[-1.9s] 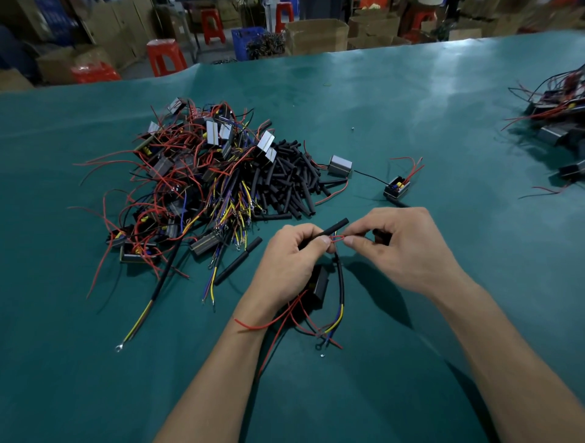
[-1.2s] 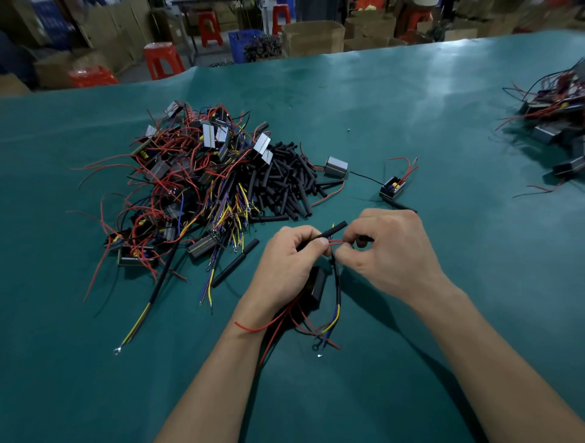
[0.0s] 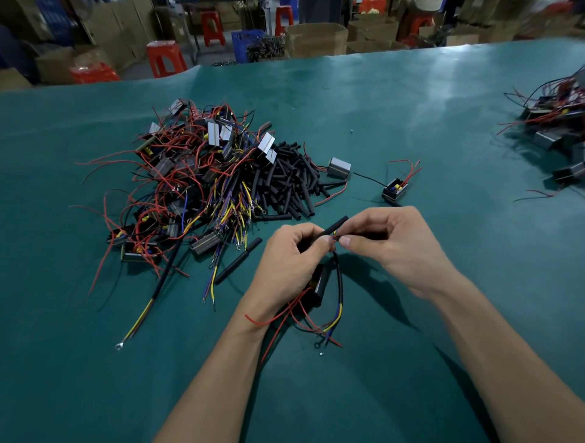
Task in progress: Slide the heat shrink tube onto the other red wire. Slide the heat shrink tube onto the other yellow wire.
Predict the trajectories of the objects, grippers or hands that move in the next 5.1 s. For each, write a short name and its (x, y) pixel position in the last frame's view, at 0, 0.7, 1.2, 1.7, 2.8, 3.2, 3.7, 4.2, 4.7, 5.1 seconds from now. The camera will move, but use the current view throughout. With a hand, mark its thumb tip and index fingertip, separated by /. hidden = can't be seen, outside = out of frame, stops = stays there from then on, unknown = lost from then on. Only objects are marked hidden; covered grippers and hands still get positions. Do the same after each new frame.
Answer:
metal-cased module with red wires: (317, 285) (314, 282) (318, 284) (315, 288) (322, 287) (315, 286) (304, 287) stops
black-sleeved cable with yellow, blue and purple wires: (340, 287) (339, 284) (336, 290) (335, 310) (339, 280) (338, 281) (334, 252) (364, 267) (315, 276) (312, 275)
black heat shrink tube: (332, 228) (329, 222) (297, 239) (294, 245) (308, 245) (310, 245) (300, 240) (298, 239) (298, 240) (295, 236)
black heat shrink tube: (361, 235) (345, 223) (323, 225) (309, 235) (312, 242) (314, 244) (305, 240) (304, 239) (304, 240) (302, 234)
left hand: (331, 238)/(334, 250) (321, 235)/(329, 224) (292, 253)/(300, 241) (297, 257)/(297, 255) (315, 245)/(324, 233) (318, 244)/(327, 242) (308, 240)/(317, 239) (308, 238)/(317, 238) (309, 239)/(318, 237) (303, 237)/(316, 234)
right hand: (340, 242)/(340, 235) (335, 235)/(342, 216) (317, 234)/(311, 212) (303, 251)/(303, 212) (328, 233)/(326, 230) (334, 228)/(331, 225) (326, 241)/(333, 245) (340, 230)/(340, 224) (330, 230)/(332, 228) (320, 231)/(324, 229)

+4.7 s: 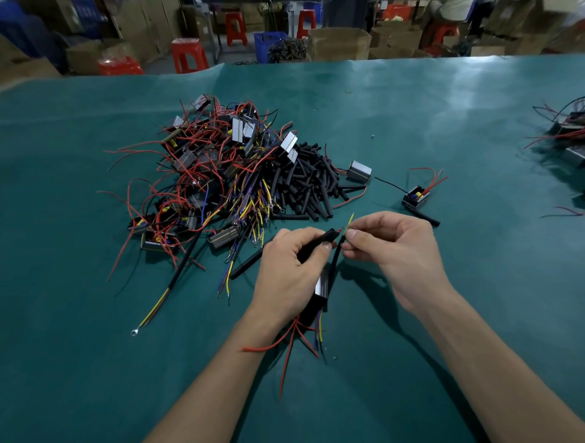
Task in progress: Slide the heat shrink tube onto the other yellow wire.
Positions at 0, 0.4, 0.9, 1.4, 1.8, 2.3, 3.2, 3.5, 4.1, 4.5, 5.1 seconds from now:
black-sleeved cable with yellow, blue and purple wires: (331, 279) (329, 278) (327, 281) (330, 280) (330, 279) (329, 287) (323, 291) (321, 293) (321, 293) (320, 295) (319, 299)
left hand: (329, 241)/(338, 239) (322, 238)/(335, 236) (327, 242)/(336, 240) (327, 240)/(336, 241) (321, 242)/(337, 235) (327, 241)/(340, 241) (330, 246)/(336, 247) (331, 248)/(336, 247) (332, 247)/(337, 246) (334, 249)/(339, 247) (340, 256)/(340, 255)
right hand: (349, 234)/(352, 232) (340, 233)/(344, 232) (343, 238)/(348, 231) (346, 235)/(346, 230) (349, 224)/(345, 230) (343, 235)/(338, 234) (334, 238)/(343, 234) (345, 242)/(342, 239) (349, 229)/(347, 234) (358, 230)/(351, 236) (343, 256)/(348, 256)

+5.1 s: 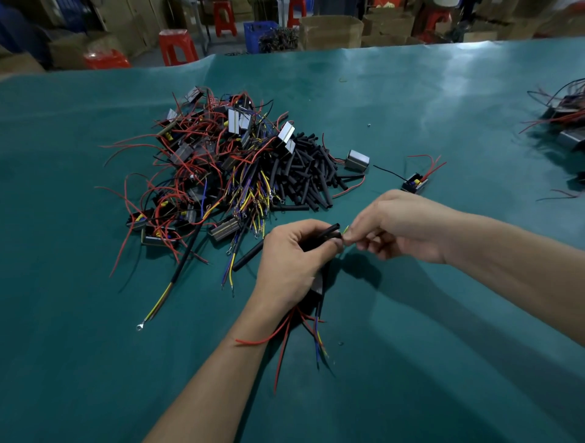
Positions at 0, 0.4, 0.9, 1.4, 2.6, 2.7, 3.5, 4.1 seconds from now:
black-sleeved cable with yellow, blue and purple wires: (323, 287) (323, 286) (322, 287) (323, 286) (325, 283) (325, 280) (333, 280) (387, 280)
left hand: (342, 244)/(342, 243) (337, 244)/(343, 243) (339, 246)/(343, 245) (340, 245)/(343, 243) (341, 241)/(345, 239) (338, 239)/(343, 234) (337, 236)/(329, 237) (331, 240)/(339, 237)
right hand: (345, 244)/(350, 244) (359, 226)/(354, 231) (345, 234)/(349, 235) (343, 243)/(350, 247) (349, 234)/(349, 243) (347, 231)/(347, 235) (340, 232)/(343, 233) (348, 238)/(347, 238)

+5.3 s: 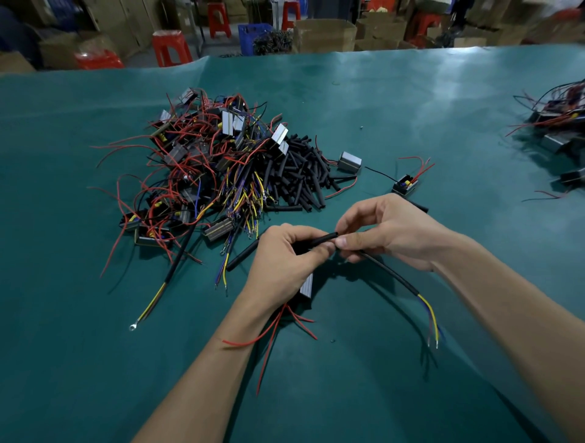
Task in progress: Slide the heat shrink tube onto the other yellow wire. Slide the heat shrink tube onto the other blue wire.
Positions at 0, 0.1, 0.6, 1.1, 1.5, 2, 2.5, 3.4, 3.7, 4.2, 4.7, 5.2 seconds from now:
metal-cased module with red wires: (304, 289) (305, 289) (302, 292) (306, 294) (305, 296) (308, 296) (302, 288) (316, 276) (319, 273) (321, 264) (322, 264) hidden
black-sleeved cable with yellow, blue and purple wires: (393, 272) (393, 269) (388, 266) (406, 300) (402, 312) (392, 310) (391, 305) (393, 285) (397, 282) (398, 284) (397, 284) (398, 291)
black heat shrink tube: (319, 240) (320, 239) (319, 239) (316, 231) (312, 237) (318, 238) (318, 236) (328, 226) (329, 224) (335, 221) (333, 225) (330, 224)
black heat shrink tube: (326, 246) (327, 245) (328, 245) (331, 243) (327, 244) (321, 245) (318, 244) (331, 236) (333, 235) (337, 232) (336, 235) (340, 232)
left hand: (332, 245)/(340, 243) (333, 243)/(339, 240) (332, 244)/(336, 242) (332, 229)/(327, 239) (319, 235)/(324, 239) (308, 244)/(324, 237) (329, 311)/(301, 283) (306, 283)/(307, 280) (312, 265)/(311, 246) (320, 226)/(327, 217) (314, 233)/(320, 229) (335, 221)/(340, 218)
right hand: (339, 246)/(337, 236) (345, 238)/(337, 231) (347, 248)/(338, 231) (338, 241)/(334, 236) (336, 238)/(336, 234) (329, 242)/(332, 236) (332, 237)/(335, 232) (340, 218)/(342, 212) (341, 215)/(343, 213) (345, 216)/(347, 216) (344, 222)/(345, 218) (343, 220)/(344, 221)

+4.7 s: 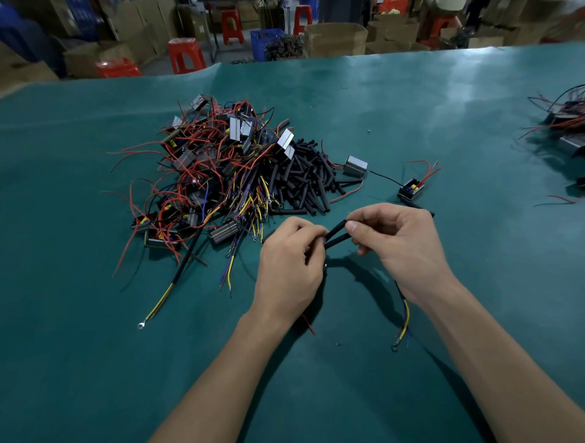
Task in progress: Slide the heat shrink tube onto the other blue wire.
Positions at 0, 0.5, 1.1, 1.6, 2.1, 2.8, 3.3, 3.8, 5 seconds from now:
black-sleeved cable with yellow, blue and purple wires: (399, 289) (400, 296) (400, 296) (393, 294) (402, 298) (376, 280) (336, 275) (337, 275) (333, 292)
black heat shrink tube: (335, 229) (332, 228) (326, 233) (322, 232) (326, 234) hidden hidden (328, 234) (336, 237)
left hand: (317, 236)/(323, 233) (337, 225)/(343, 222) (333, 227)/(337, 228) (333, 225)/(337, 228) (336, 229)/(341, 230) (339, 230)/(341, 230) (334, 230)/(338, 230) (336, 231)/(338, 229) (349, 251)/(343, 235)
right hand: (347, 226)/(348, 222) (346, 225)/(346, 225) (359, 227)/(352, 222) (356, 230)/(353, 227) (356, 233)/(351, 228) (363, 229)/(352, 228) (348, 231)/(349, 222) (348, 233)/(353, 221) (351, 238)/(349, 229)

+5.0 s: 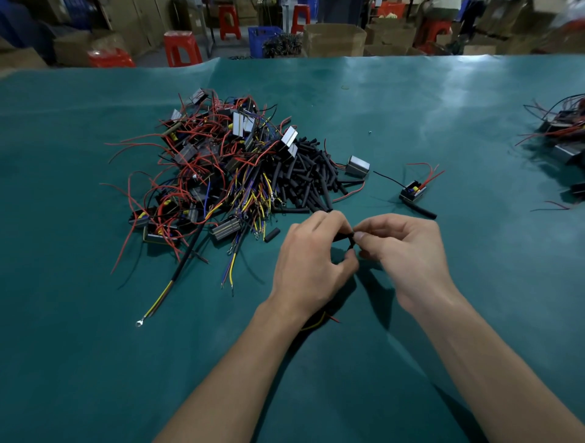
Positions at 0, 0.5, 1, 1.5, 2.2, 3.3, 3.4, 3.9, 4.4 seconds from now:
black-sleeved cable with yellow, blue and purple wires: (336, 292) (336, 294) (335, 292) (335, 291) (336, 292) (345, 282) stops
left hand: (353, 251)/(348, 235) (355, 250)/(347, 236) (355, 245)/(349, 234) (349, 241)/(349, 235) (351, 242)/(357, 236) (355, 238)/(355, 237) stops
right hand: (355, 238)/(354, 229) (362, 242)/(352, 239) (359, 243)/(352, 229) (358, 236)/(352, 232) (367, 232)/(361, 232) (369, 241)/(368, 229) (369, 242)/(363, 229) (362, 241)/(357, 231) (359, 234)/(353, 233)

